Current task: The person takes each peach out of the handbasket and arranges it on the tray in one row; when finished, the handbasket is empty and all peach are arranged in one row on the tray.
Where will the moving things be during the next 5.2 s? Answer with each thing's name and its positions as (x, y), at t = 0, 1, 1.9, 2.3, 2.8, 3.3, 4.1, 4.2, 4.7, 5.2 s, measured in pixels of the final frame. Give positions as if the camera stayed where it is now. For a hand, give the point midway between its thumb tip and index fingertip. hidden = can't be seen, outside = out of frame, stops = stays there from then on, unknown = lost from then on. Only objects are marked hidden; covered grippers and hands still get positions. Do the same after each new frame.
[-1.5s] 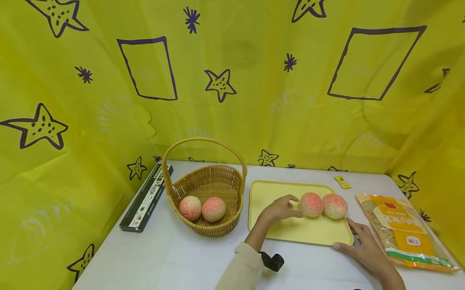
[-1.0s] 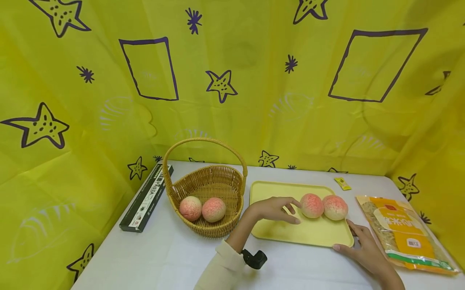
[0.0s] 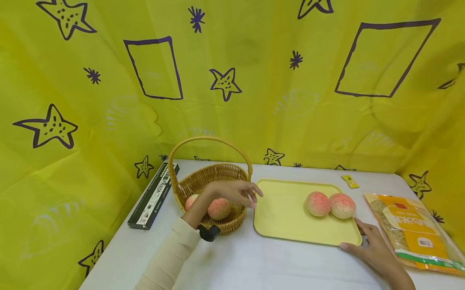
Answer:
pink and cream peach: (219, 209) (219, 209) (220, 208) (221, 204) (223, 202) (223, 198) (224, 195) (225, 195) (229, 198) (235, 200)
left hand: (262, 204) (233, 200) (228, 206) (230, 201) (232, 198) (232, 193) (233, 191) (234, 191) (240, 194) (246, 202)

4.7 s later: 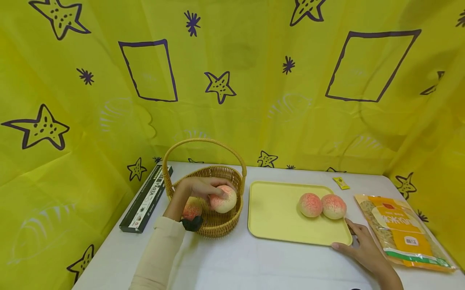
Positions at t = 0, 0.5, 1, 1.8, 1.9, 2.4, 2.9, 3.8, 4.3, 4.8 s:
pink and cream peach: (223, 199) (230, 200) (236, 202) (259, 204) (263, 205) (279, 205) (281, 205) (285, 202) stops
left hand: (235, 195) (240, 203) (245, 207) (266, 206) (269, 205) (287, 206) (289, 205) (290, 203) (293, 202) (294, 204)

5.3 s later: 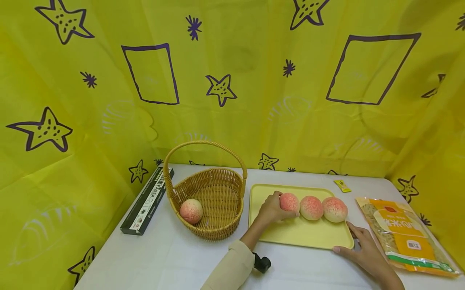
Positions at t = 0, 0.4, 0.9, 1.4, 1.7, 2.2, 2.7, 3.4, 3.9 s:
left hand: (294, 205) (293, 205) (291, 206) (290, 207) (290, 206) (284, 207) (270, 205) (214, 183) (209, 191)

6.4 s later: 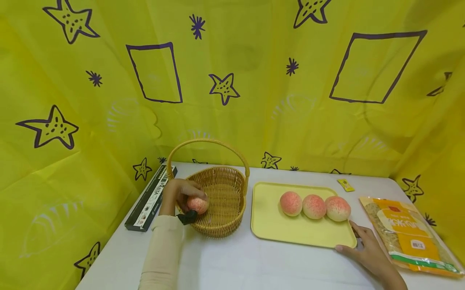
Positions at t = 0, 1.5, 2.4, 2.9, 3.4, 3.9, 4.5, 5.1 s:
pink and cream peach: (198, 204) (211, 185) (221, 184) (224, 184) (229, 187) (240, 190) (259, 196) (273, 201)
left hand: (210, 198) (224, 187) (228, 182) (234, 183) (239, 186) (251, 188) (269, 196) (280, 199)

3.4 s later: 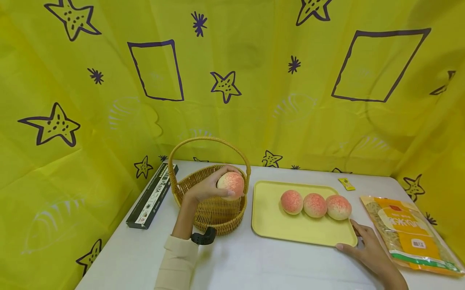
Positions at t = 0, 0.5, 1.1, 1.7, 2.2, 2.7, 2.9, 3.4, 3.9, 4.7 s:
pink and cream peach: (230, 185) (242, 188) (260, 194) (274, 199) (273, 202) stops
left hand: (240, 184) (252, 186) (270, 194) (281, 198) (279, 200) (276, 200) (275, 200) (275, 200) (274, 199) (275, 196)

